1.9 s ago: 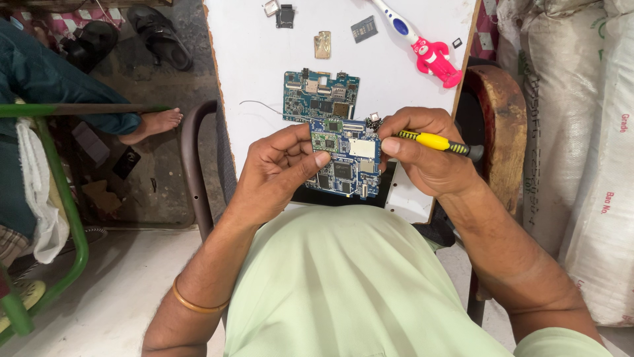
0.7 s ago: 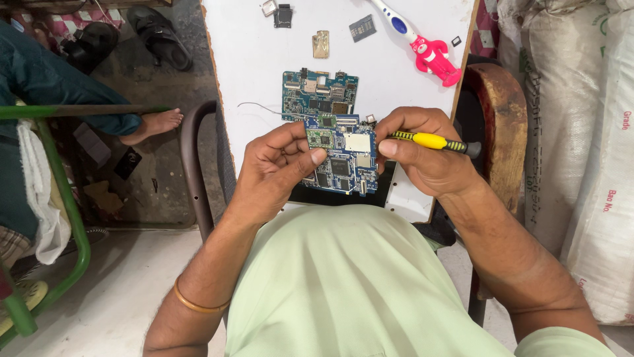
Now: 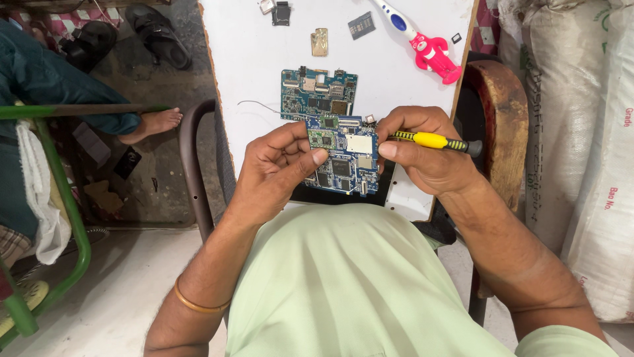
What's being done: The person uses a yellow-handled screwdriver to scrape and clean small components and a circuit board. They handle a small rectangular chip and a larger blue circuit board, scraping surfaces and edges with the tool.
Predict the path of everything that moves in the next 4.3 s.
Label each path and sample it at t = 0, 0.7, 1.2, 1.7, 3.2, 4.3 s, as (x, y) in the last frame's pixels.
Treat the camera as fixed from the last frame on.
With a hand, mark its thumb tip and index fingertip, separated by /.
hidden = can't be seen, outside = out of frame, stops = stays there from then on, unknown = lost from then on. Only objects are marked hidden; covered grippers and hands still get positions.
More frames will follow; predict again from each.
blue circuit board with gray wire: (342, 156) (326, 144) (326, 147) (326, 152) (321, 152) (329, 176)
yellow and black screwdriver: (426, 140) (418, 150) (417, 151) (417, 160) (419, 156) (434, 157)
left hand: (322, 155)/(328, 130) (307, 142)/(310, 118) (304, 148)/(304, 128) (308, 154)/(306, 135) (303, 155)/(299, 136) (305, 200)/(303, 212)
right hand: (386, 147)/(379, 145) (378, 162)/(370, 159) (377, 166)/(368, 158) (376, 180)/(366, 168) (378, 175)/(375, 170) (386, 173)/(384, 159)

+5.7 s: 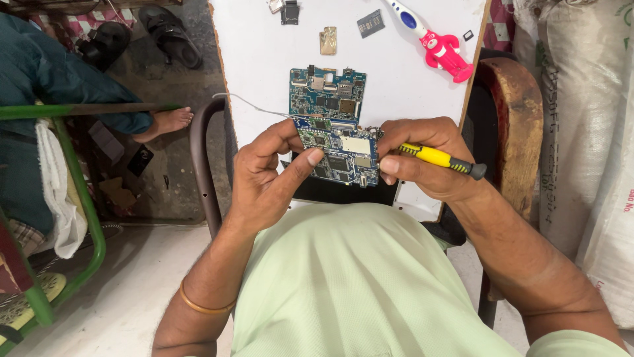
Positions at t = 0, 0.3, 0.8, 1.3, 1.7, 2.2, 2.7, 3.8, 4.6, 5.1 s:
blue circuit board with gray wire: (337, 154) (335, 157) (339, 160) (342, 164) stops
left hand: (319, 156)/(316, 125) (317, 158)/(317, 128) (320, 163)/(321, 141) (323, 164)/(325, 148) (322, 163)/(324, 142) (322, 163)/(331, 130) (324, 161)/(335, 131) (324, 161)/(331, 126) stops
right hand: (387, 164)/(379, 159) (387, 163)/(375, 158) (389, 167)/(377, 163) (391, 170)/(380, 167) (389, 171)/(378, 167) (385, 173)/(376, 172) (384, 169)/(375, 168) (387, 164)/(380, 161) (388, 156)/(380, 150) (387, 156)/(381, 153)

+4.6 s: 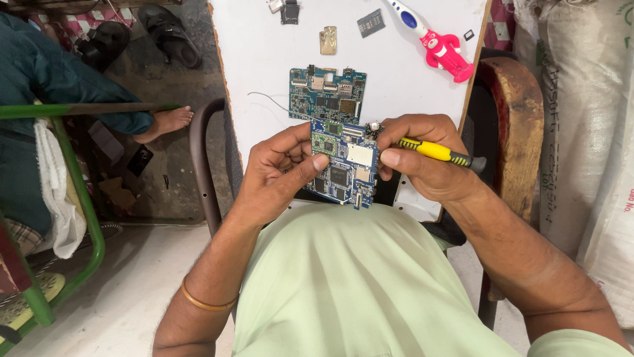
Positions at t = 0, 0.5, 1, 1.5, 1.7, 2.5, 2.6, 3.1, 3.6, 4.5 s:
blue circuit board with gray wire: (341, 164) (342, 165) (340, 162) (325, 147) (322, 143) (333, 137) (336, 140) (340, 139) (335, 131) (334, 119)
yellow and black screwdriver: (430, 149) (429, 149) (429, 147) (413, 162) (414, 161) (415, 145) (415, 144) (416, 145) (415, 141) (414, 136)
left hand: (324, 159)/(330, 126) (323, 161)/(330, 126) (322, 157)/(329, 124) (307, 143)/(312, 111) (304, 140)/(307, 110) (314, 149)/(307, 131) (319, 153)/(310, 134) (319, 146)/(313, 126) (318, 132)/(317, 111) (311, 126)/(311, 105)
right hand: (388, 155)/(380, 149) (387, 155)/(381, 152) (385, 150)/(378, 150) (370, 175)/(368, 172) (371, 174)/(367, 169) (375, 148)/(372, 144) (373, 147)/(374, 143) (375, 145)/(373, 135) (375, 133)/(369, 132) (380, 128)/(377, 107)

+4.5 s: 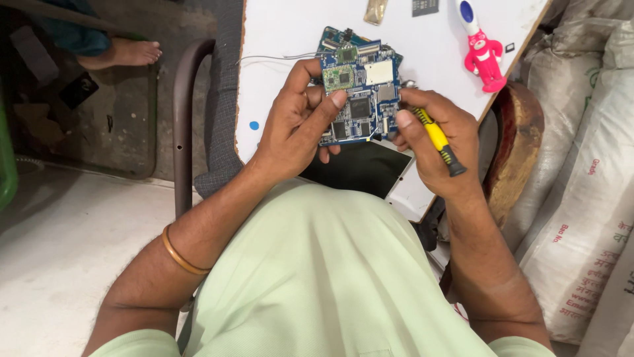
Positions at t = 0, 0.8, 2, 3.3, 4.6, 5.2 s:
blue circuit board with gray wire: (359, 95) (355, 76) (356, 71) stops
yellow and black screwdriver: (434, 132) (456, 129) (442, 130) (453, 125) (452, 121) (463, 118)
left hand: (339, 95)/(338, 74) (342, 104)/(324, 47) stops
right hand: (403, 116)/(401, 95) (428, 109)/(438, 90) (414, 110)/(424, 100) (425, 105)/(432, 101) (424, 100)/(430, 100) (438, 99)/(443, 97)

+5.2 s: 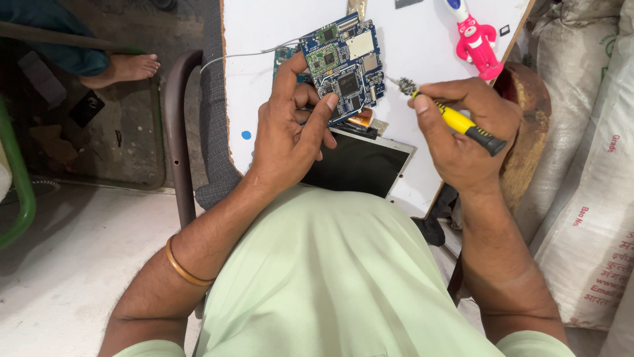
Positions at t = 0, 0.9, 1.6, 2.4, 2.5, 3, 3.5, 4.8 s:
blue circuit board with gray wire: (344, 71) (342, 72) (342, 72) (352, 92) (355, 95) (359, 103) (368, 112) (387, 135)
yellow and black screwdriver: (452, 116) (442, 122) (439, 123) (442, 121) (450, 121) (446, 127) (451, 130) (469, 109)
left hand: (328, 100)/(305, 50) (329, 99)/(309, 52) (329, 99)/(310, 54) (332, 117)/(322, 70) (335, 120)/(325, 72) (339, 127)/(328, 71) (344, 133)/(334, 75) (354, 147)/(352, 91)
right hand: (424, 97)/(430, 94) (411, 102)/(420, 101) (407, 105)/(412, 102) (402, 118)/(410, 104) (402, 123)/(415, 104) (392, 136)/(416, 114) (391, 140)/(418, 118) (434, 110)/(440, 101)

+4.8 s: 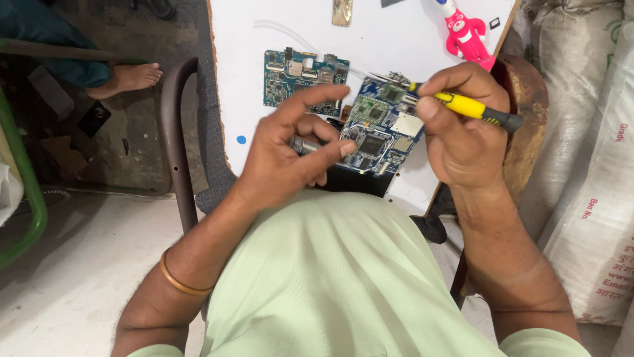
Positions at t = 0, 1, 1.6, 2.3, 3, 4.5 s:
blue circuit board with gray wire: (378, 134) (362, 107) (341, 121) (337, 124) (339, 133) (341, 137)
yellow and black screwdriver: (460, 104) (467, 103) (453, 127) (442, 119) (439, 127) (468, 106)
left hand: (345, 147)/(341, 92) (301, 101)/(306, 58) (301, 91)/(302, 73) (292, 89)/(298, 70) (299, 98)/(304, 68) (314, 108)/(311, 79)
right hand: (425, 107)/(430, 97) (424, 116)/(439, 99) (397, 134)/(421, 121) (397, 131)/(412, 113) (384, 144)/(408, 122) (416, 101)/(447, 94)

